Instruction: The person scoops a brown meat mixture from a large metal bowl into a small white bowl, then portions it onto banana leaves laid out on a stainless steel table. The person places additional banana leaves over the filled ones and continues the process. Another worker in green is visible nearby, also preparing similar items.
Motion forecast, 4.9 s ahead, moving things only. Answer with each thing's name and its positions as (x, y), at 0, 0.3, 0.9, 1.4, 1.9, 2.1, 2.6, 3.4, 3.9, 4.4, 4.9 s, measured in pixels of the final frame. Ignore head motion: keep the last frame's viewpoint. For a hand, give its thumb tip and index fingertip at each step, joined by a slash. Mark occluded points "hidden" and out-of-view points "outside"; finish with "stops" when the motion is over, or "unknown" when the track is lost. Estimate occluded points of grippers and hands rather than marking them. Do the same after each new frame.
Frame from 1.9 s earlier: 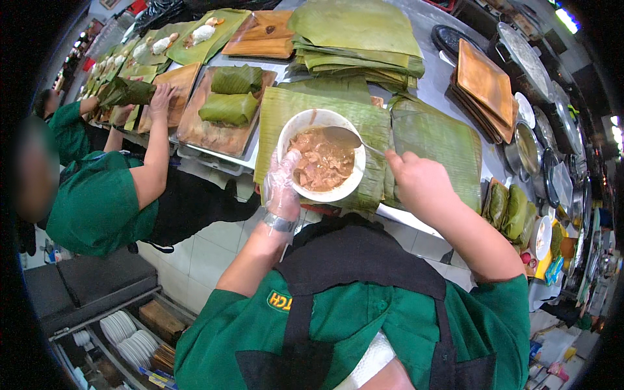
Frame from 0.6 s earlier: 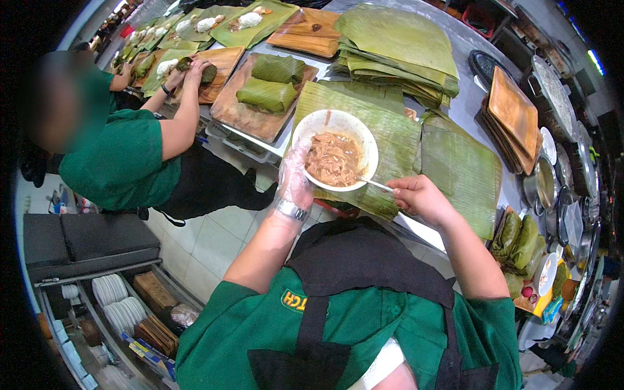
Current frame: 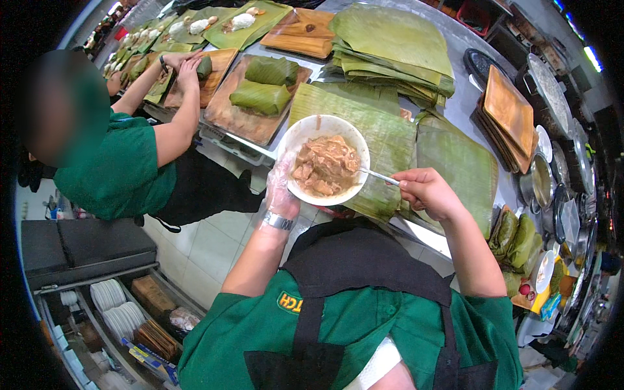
small white bowl: (324, 160) (304, 161) (260, 170) (265, 169) (300, 159) (304, 163) (306, 175) (258, 174) (257, 165) (315, 143) (383, 145)
metal serving spoon: (367, 172) (369, 164) (360, 150) (367, 142) (331, 160) (326, 172) (329, 173) (380, 136) (371, 143) (372, 125) (418, 153)
left hand: (287, 156)/(296, 145) (267, 161)/(278, 152) (222, 182)/(233, 167) (229, 181)/(238, 167) (272, 166)/(266, 150) (277, 167)/(266, 149) (265, 172)/(278, 162) (216, 181)/(229, 166) (215, 174)/(229, 158) (274, 143)/(285, 132) (351, 127)/(357, 123)
right hand: (400, 184)/(390, 181) (406, 179)/(395, 175) (395, 183)/(385, 163) (405, 176)/(398, 161) (368, 177)/(357, 168) (363, 186)/(351, 183) (366, 186)/(354, 182) (410, 165)/(402, 149) (400, 182)/(394, 161) (419, 172)/(408, 150) (449, 188)/(440, 171)

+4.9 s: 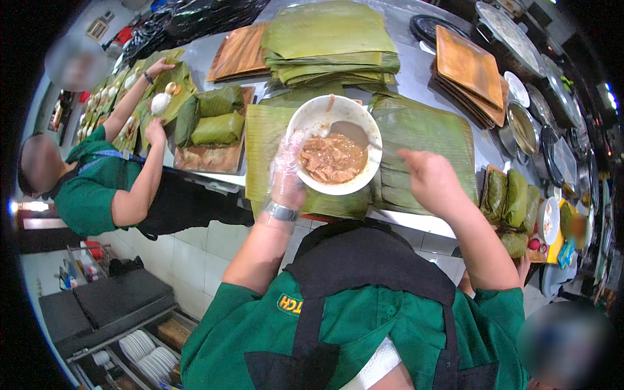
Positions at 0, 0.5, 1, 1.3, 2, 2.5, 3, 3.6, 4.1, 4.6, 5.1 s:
small white bowl: (333, 144) (371, 134) (383, 153) (377, 150) (327, 133) (338, 135) (377, 155) (377, 160) (317, 143) (364, 163) (374, 166)
metal serving spoon: (370, 142) (377, 155) (395, 166) (420, 161) (434, 174) (447, 173) (419, 168) (408, 172) (446, 160) (423, 174) (400, 192)
left hand: (295, 138)/(304, 130) (340, 132)/(343, 123) (348, 144)/(356, 136) (340, 139)/(348, 134) (284, 136)/(297, 124) (293, 137)/(306, 127) (341, 148)/(344, 139) (340, 148)/(347, 141) (273, 148)/(285, 133) (326, 158)/(331, 147) (340, 155)/(341, 146)
right hand: (411, 168)/(398, 154) (412, 197)/(404, 179) (426, 193)/(415, 185) (447, 187)/(437, 179) (455, 210)/(451, 191) (470, 212)/(466, 192) (456, 188)/(445, 176) (447, 188)/(435, 184) (471, 202)/(465, 185) (473, 198)/(463, 186) (443, 211)/(430, 200)

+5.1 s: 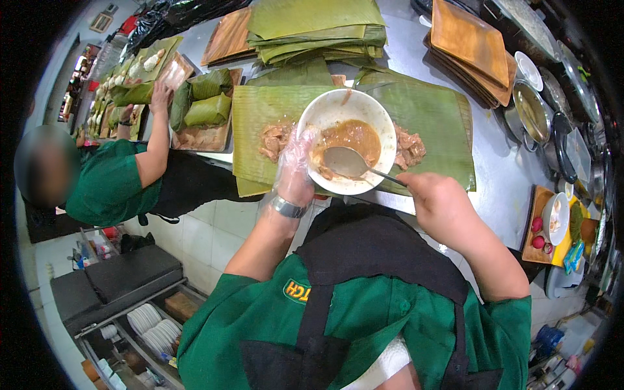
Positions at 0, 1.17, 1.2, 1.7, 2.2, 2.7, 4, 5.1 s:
small white bowl: (346, 142) (276, 129) (276, 125) (305, 138) (372, 164) (381, 158) (384, 147) (354, 224)
metal serving spoon: (369, 170) (439, 151) (434, 154) (458, 142) (421, 173) (435, 177) (425, 128) (396, 213)
left hand: (307, 132)/(314, 122) (227, 135)/(243, 122) (227, 135)/(244, 121) (257, 146)/(269, 131) (336, 159)/(338, 148) (349, 149)/(351, 140) (350, 139)/(353, 133) (323, 249)/(328, 226)
right hand: (417, 193)/(403, 180) (465, 199)/(463, 178) (462, 202)/(460, 181) (485, 189)/(482, 173) (464, 188)/(452, 177) (488, 179)/(471, 171) (463, 115)/(454, 118) (447, 200)/(435, 197)

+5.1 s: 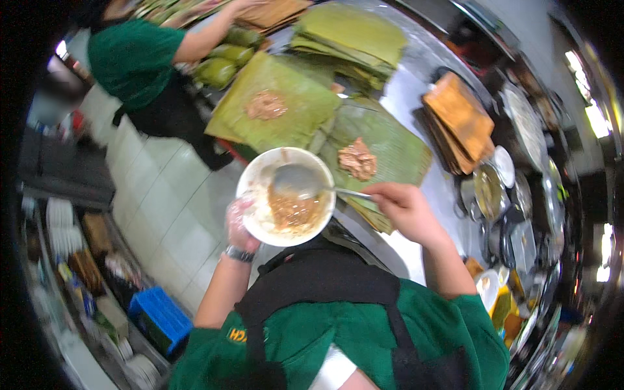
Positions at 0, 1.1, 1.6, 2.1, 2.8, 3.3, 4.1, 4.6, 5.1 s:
small white bowl: (286, 196) (325, 188) (229, 135) (217, 115) (148, 124) (157, 117) (162, 108) (205, 95) (261, 174)
metal serving spoon: (327, 189) (349, 204) (257, 138) (243, 122) (164, 123) (171, 117) (184, 107) (230, 101) (291, 184)
dark green banana leaves: (375, 156) (375, 156) (369, 172) (351, 167) stops
light green banana leaves: (351, 34) (351, 34) (351, 34) (351, 34) (352, 29) (351, 34) (351, 28) (445, 192) (431, 245)
left hand: (249, 202)/(263, 188) (289, 180)/(302, 169) (199, 142)/(211, 127) (183, 118)/(199, 107) (124, 134)/(137, 125) (127, 125)/(140, 120) (137, 115)/(151, 107) (170, 100)/(191, 90) (217, 183)/(239, 158)
right hand: (376, 197)/(366, 192) (410, 189)/(434, 178) (390, 213)/(422, 195) (391, 92)/(403, 85) (384, 52)/(403, 56) (386, 56)/(394, 57) (378, 44)/(387, 45) (472, 261)/(482, 248) (450, 293)/(465, 286)

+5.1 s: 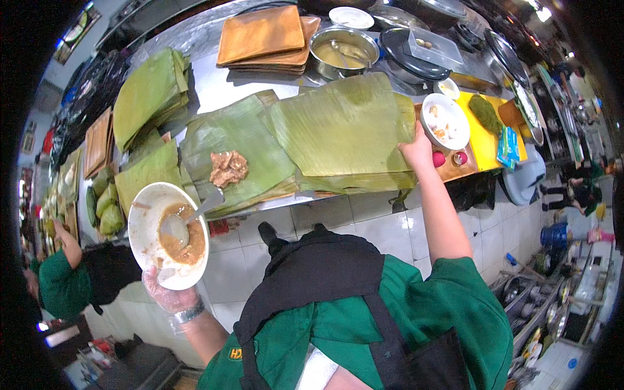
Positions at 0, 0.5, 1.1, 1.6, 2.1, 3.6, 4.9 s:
small white bowl: (169, 236) (211, 286) outside outside outside outside outside
metal serving spoon: (189, 219) (227, 265) outside outside outside outside outside
light green banana leaves: (341, 132) (335, 146) hidden hidden hidden hidden hidden
left hand: (152, 268)/(154, 242) (206, 322)/(198, 304) outside outside outside outside outside
right hand: (404, 143)/(410, 125) (323, 181)/(312, 167) outside outside outside outside outside

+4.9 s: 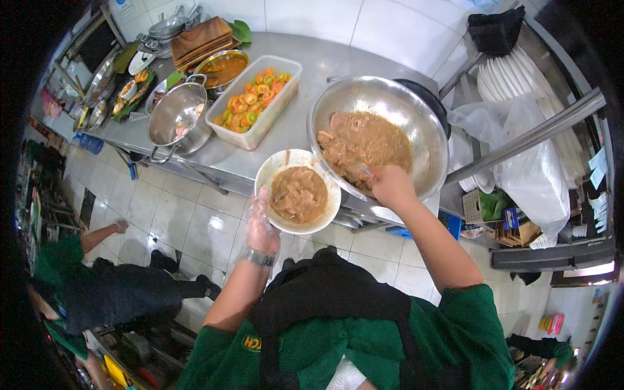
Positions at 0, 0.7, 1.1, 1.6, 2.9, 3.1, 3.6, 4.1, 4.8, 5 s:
metal serving spoon: (359, 169) (328, 174) (406, 139) (366, 165) (335, 186) (347, 177) (407, 164) (371, 178) (365, 170) (349, 183)
left hand: (264, 191)/(269, 183) (265, 190)/(273, 184) (267, 192)/(279, 187) (268, 194)/(278, 189) (272, 191)/(285, 186) (270, 192)/(283, 187) (270, 193)/(283, 185) (273, 198)/(282, 190) stops
right hand: (375, 180)/(374, 179) (370, 208)/(359, 192) (422, 158)/(419, 153) (380, 178)/(380, 177) (373, 224)/(364, 204) (383, 212)/(376, 197) (426, 173)/(421, 171) (397, 193)/(389, 187) (391, 189)/(382, 180) (387, 205)/(377, 193)

